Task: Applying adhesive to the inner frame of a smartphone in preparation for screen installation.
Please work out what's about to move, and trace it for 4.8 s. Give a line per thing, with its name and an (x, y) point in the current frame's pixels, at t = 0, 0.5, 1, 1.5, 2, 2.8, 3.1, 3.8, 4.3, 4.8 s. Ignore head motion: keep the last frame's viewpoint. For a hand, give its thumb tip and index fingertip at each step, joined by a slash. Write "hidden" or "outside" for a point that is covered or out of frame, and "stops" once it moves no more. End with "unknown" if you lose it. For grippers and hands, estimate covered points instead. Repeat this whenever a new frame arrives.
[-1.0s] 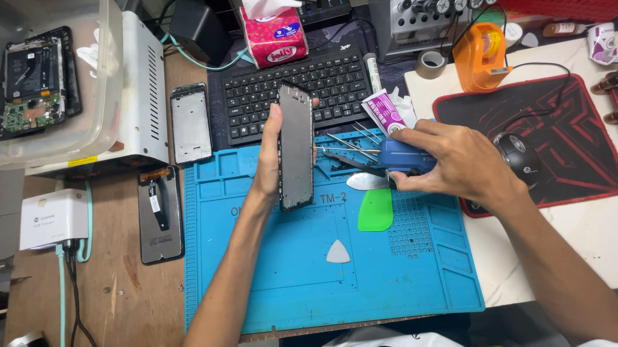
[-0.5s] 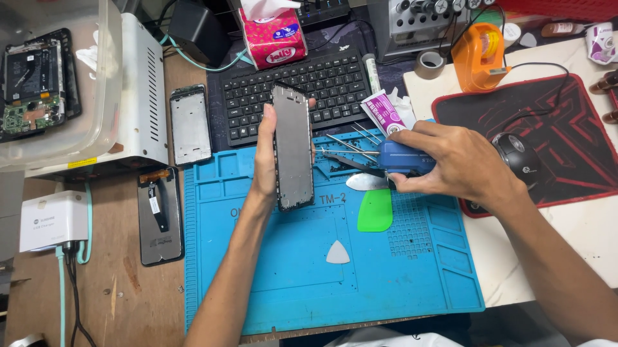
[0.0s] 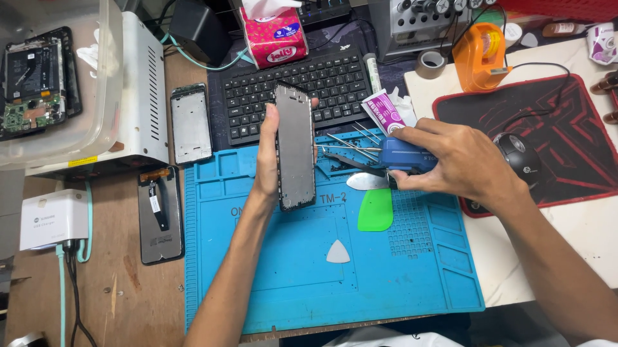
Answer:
left hand: (269, 107)/(320, 100) (265, 108)/(318, 99) (266, 108)/(318, 99) (267, 109)/(318, 99) (266, 109)/(317, 100) (266, 107)/(318, 99) (262, 107)/(314, 96) stops

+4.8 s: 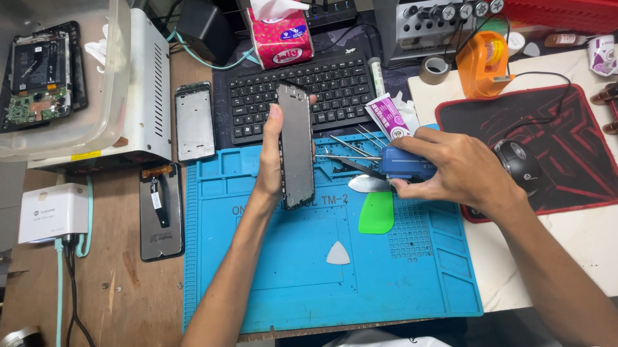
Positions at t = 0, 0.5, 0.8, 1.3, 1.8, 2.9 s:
smartphone frame with gray inner plate: (296, 146) (286, 141) stops
left hand: (272, 108)/(317, 97) (256, 105)/(301, 89) (249, 106)/(299, 89) (249, 105)/(299, 88) (259, 106)/(308, 90) (256, 105)/(304, 89)
right hand: (395, 185)/(395, 143) (392, 192)/(390, 155) (392, 194)/(389, 158) (392, 193)/(389, 156) (393, 190)/(390, 149) (395, 191)/(391, 155)

